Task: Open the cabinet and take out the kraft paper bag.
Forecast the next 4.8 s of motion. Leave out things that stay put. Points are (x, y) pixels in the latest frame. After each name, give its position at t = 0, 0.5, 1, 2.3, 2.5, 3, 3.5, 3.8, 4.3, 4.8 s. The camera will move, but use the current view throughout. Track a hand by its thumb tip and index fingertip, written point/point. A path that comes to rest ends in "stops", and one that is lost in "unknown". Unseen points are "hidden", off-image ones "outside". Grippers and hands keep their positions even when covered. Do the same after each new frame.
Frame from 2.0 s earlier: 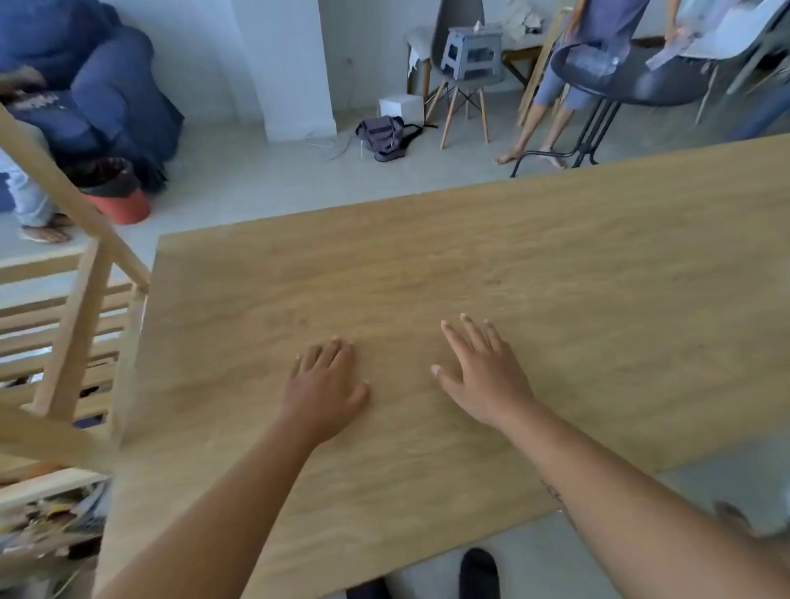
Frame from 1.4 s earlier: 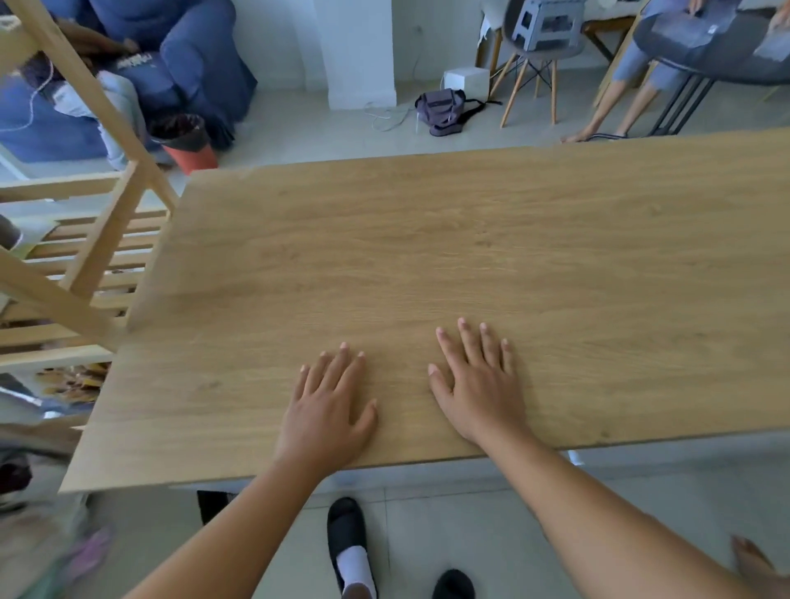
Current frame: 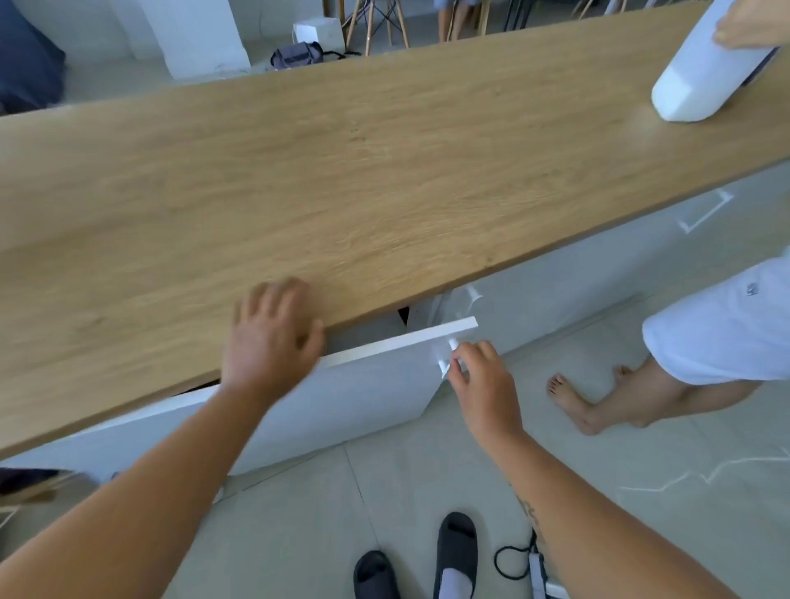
white cabinet door: (309, 408) (255, 463) (260, 528) outside outside outside stops
left hand: (315, 321)/(304, 291) (397, 476)/(389, 439) outside/(375, 597) outside outside outside/(121, 578) (250, 445)/(216, 437) (252, 397)/(229, 398) (264, 357)/(247, 374) (283, 402)/(265, 410)
right hand: (454, 365)/(461, 372) (489, 446)/(477, 427) (439, 518)/(420, 520) outside outside (281, 499)/(258, 461) (327, 387)/(331, 364) (312, 357)/(331, 331) (302, 365)/(312, 355) (331, 375)/(339, 377)

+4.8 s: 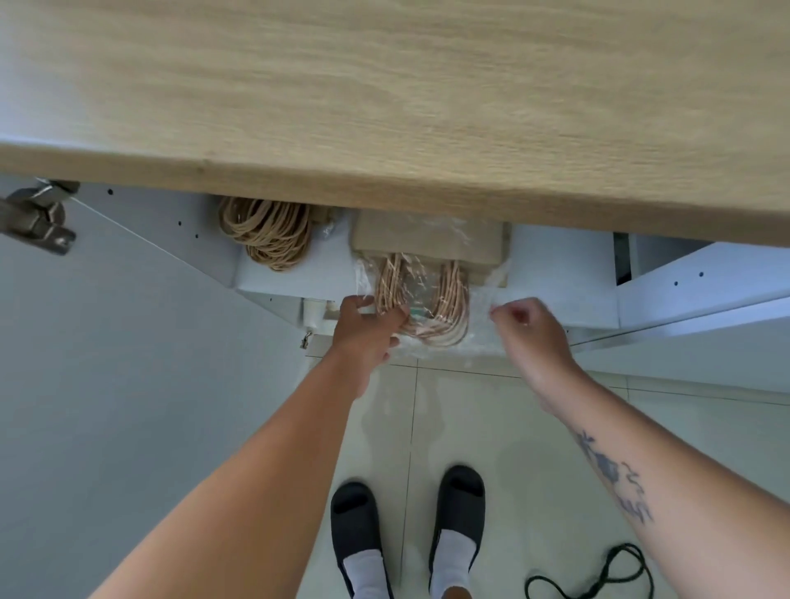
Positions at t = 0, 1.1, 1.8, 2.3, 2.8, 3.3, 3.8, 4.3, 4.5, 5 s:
large plastic pack of kraft bags: (428, 266) (433, 338) outside hidden hidden outside outside outside outside outside
left hand: (406, 304)/(376, 300) (383, 298)/(360, 315) (318, 585)/(322, 516) unknown
right hand: (493, 303)/(498, 310) (464, 340)/(489, 320) outside/(549, 563) unknown

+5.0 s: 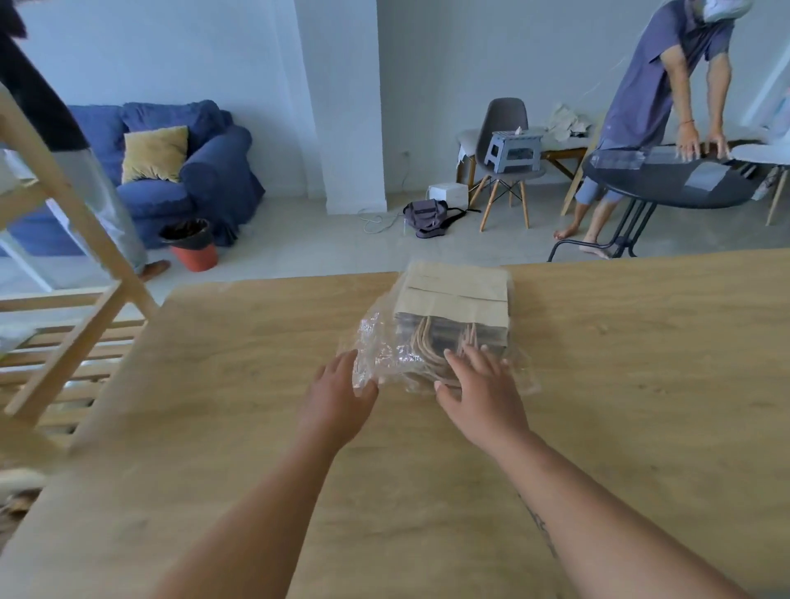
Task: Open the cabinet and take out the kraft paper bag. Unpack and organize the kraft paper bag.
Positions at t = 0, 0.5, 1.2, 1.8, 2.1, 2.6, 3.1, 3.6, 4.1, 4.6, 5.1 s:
small plastic pack of kraft bags: (171, 590) (171, 590) (171, 590) (180, 577) (196, 538) (211, 595) outside outside outside outside (159, 462)
left hand: (373, 379)/(352, 349) (248, 578)/(232, 527) outside (155, 595)/(139, 590) (168, 561)/(165, 554) outside outside outside outside outside (121, 459)/(131, 461)
right hand: (438, 379)/(447, 346) (341, 558)/(345, 502) outside outside/(247, 580) (214, 536)/(246, 529) (234, 583)/(249, 581) outside outside outside outside (156, 451)/(191, 430)

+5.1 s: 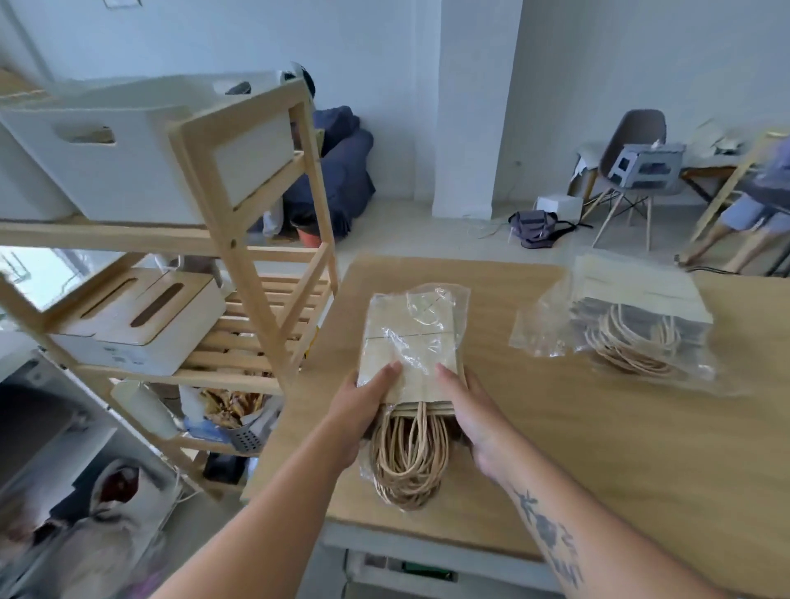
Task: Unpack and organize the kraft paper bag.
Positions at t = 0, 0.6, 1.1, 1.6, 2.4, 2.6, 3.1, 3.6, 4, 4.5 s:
small plastic pack of kraft bags: (413, 377) (402, 300) (388, 271) (386, 277) stops
stack of loose kraft paper bags: hidden hidden hidden hidden hidden hidden hidden (396, 250) (380, 227) (447, 294)
left hand: (405, 364)/(390, 373) (386, 274)/(370, 279) (372, 254)/(363, 252) (336, 301)/(339, 302) (359, 386)/(348, 363) (359, 387)/(347, 364) (359, 387)/(346, 365) (359, 390)/(348, 367) (360, 387)/(345, 362) (443, 310)/(405, 241)
right hand: (434, 362)/(439, 357) (427, 290)/(435, 284) (405, 259)/(410, 252) (414, 268)/(430, 267) (413, 313)/(386, 274) (407, 294)/(380, 287) (403, 298)/(393, 299) (391, 300)/(390, 290) (418, 231)/(412, 235) (455, 218)/(451, 219)

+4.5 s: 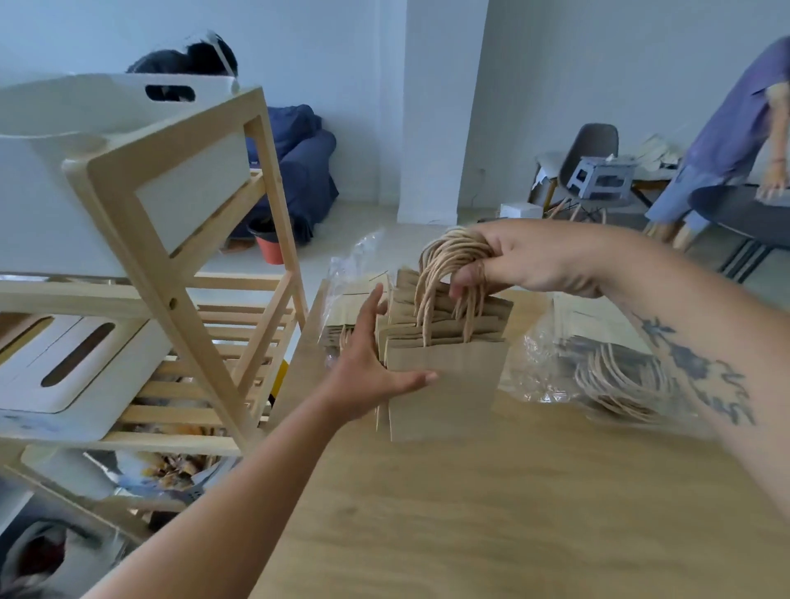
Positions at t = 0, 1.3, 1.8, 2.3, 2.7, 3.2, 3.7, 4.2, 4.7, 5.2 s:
stack of loose kraft paper bags: (442, 364) (389, 458) (342, 533) (403, 536) (434, 537) (455, 537) (462, 535) stops
left hand: (436, 379)/(388, 292) (380, 427)/(346, 402) (333, 472)/(299, 445) (396, 515)/(382, 457) (416, 517)/(402, 459) (407, 502)/(389, 447) (423, 503)/(413, 448) (425, 503)/(413, 448) (424, 503)/(413, 449) (372, 477)/(349, 434)
right hand: (453, 279)/(448, 280) (410, 427)/(416, 406) (349, 503)/(370, 447) (459, 519)/(455, 467) (447, 543)/(447, 482) (485, 548)/(486, 493) (489, 543)/(490, 486) (492, 544)/(492, 487) (494, 541)/(493, 487) (552, 519)/(550, 470)

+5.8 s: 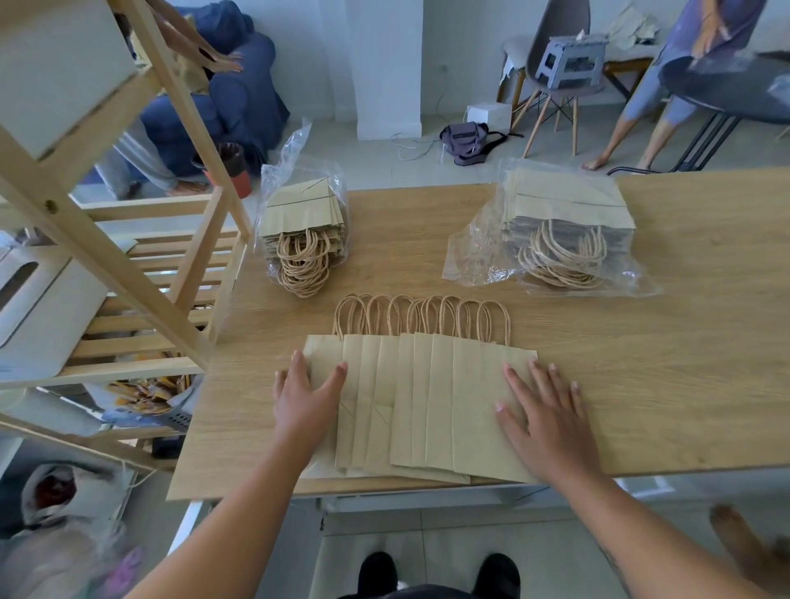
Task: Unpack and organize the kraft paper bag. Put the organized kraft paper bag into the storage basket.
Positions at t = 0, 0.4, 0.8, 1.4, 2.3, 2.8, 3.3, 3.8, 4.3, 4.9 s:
stack of loose kraft paper bags: (416, 403) (416, 409) (408, 405) (399, 403) (414, 303) (415, 304) (424, 305) (426, 307) (430, 307) (434, 281)
left hand: (344, 362)/(297, 350) (388, 346)/(331, 350) (400, 353)/(357, 356) (393, 367)/(376, 361) (401, 293)/(358, 249) (428, 265)/(370, 200) (431, 287)/(371, 226) (423, 313)/(402, 272) (430, 309)/(403, 272) (426, 274)/(410, 250)
right hand: (502, 403)/(510, 362) (461, 409)/(468, 366) (430, 403)/(441, 360) (426, 366)/(445, 342) (433, 291)/(449, 248) (433, 299)/(438, 253) (443, 297)/(456, 266) (438, 316)/(447, 273) (442, 309)/(456, 273) (442, 281)/(451, 238)

